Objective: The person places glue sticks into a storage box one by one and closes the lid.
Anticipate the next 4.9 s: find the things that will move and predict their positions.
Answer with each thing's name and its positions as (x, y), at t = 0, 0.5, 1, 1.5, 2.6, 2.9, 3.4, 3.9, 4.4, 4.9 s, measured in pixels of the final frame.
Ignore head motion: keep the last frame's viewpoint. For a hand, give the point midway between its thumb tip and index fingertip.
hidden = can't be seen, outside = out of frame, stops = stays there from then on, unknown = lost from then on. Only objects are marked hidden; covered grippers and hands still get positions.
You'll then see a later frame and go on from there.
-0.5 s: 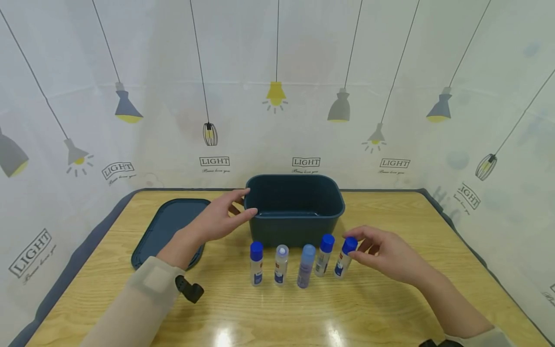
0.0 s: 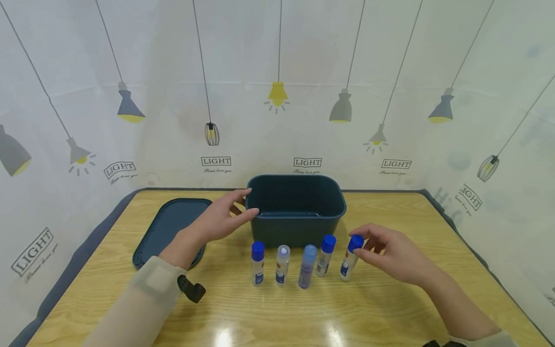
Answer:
clear glue stick with dark blue cap: (352, 256) (364, 234) (367, 211) (351, 186) (295, 191) (288, 196) (282, 199) (279, 198) stops
right hand: (348, 241) (361, 219) (365, 195) (351, 169) (293, 178) (287, 185) (282, 189) stops

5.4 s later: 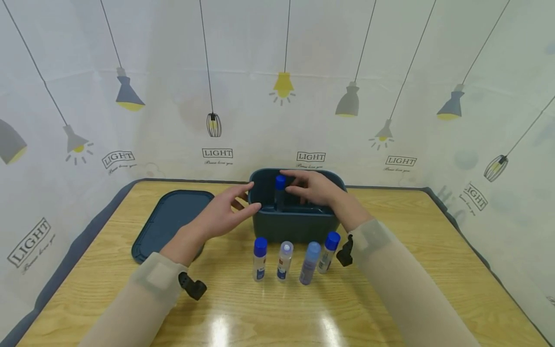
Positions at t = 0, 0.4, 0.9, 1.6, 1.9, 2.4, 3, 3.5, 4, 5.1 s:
clear glue stick with dark blue cap: (329, 252) (329, 252) (329, 252) (329, 252) (329, 252) (329, 252) (329, 252) (335, 252) (355, 233) (342, 180)
right hand: (284, 181) (285, 178) (303, 157) (345, 206) (344, 228) (333, 238) (331, 238) (335, 237) (356, 223) (350, 171)

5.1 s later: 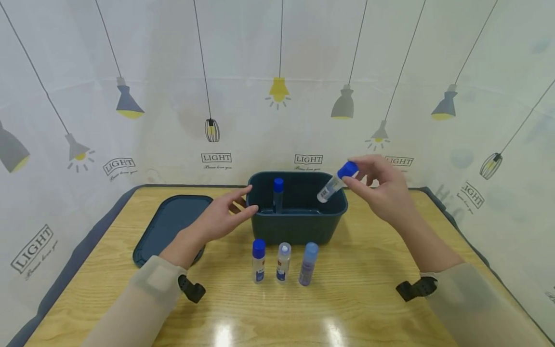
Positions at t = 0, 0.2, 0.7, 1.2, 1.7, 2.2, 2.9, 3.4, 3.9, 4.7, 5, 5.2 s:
clear glue stick with dark blue cap: (337, 181) (329, 182) (310, 188) (303, 190) (299, 191) (297, 194) stops
right hand: (345, 171) (335, 170) (313, 176) (304, 177) (300, 179) (298, 184) (298, 185) (296, 184) (296, 182) (305, 167) (308, 181) (314, 195)

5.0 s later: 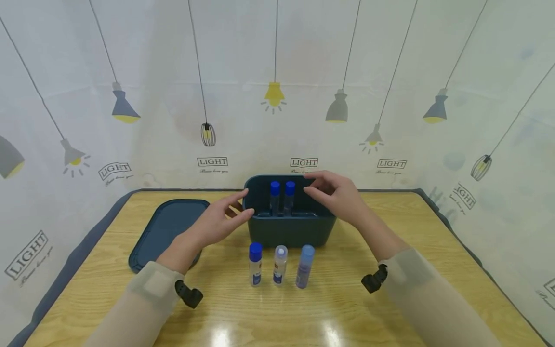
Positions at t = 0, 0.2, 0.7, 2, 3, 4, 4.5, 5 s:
translucent light blue glue stick: (304, 266) (304, 266) (304, 266) (308, 267) (330, 230) (325, 186) (314, 193) (309, 192)
right hand: (304, 183) (309, 197) (306, 242) (307, 251) (330, 213) (326, 172) (314, 179) (309, 178)

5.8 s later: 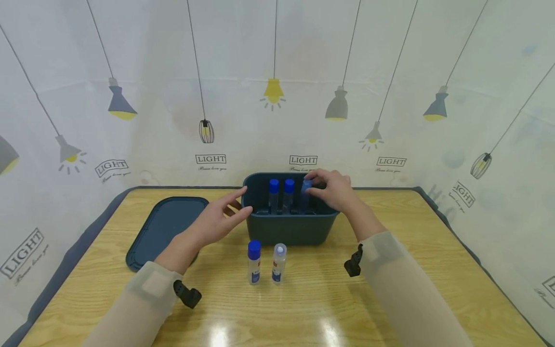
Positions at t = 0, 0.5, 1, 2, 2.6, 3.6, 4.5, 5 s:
right hand: (305, 184) (305, 185) (304, 185) (304, 183) (309, 174) (296, 223) (278, 250) (281, 251)

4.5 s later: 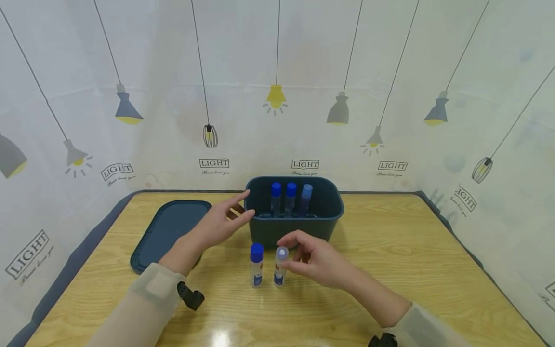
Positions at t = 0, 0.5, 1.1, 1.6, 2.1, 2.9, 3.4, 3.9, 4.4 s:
clear glue stick with white cap: (281, 266) (282, 267) (293, 246) (309, 198) (310, 191) (280, 201) (274, 202) (274, 209) (273, 210)
right hand: (280, 252) (284, 253) (295, 232) (314, 186) (309, 178) (280, 191) (273, 192) (273, 199) (273, 200)

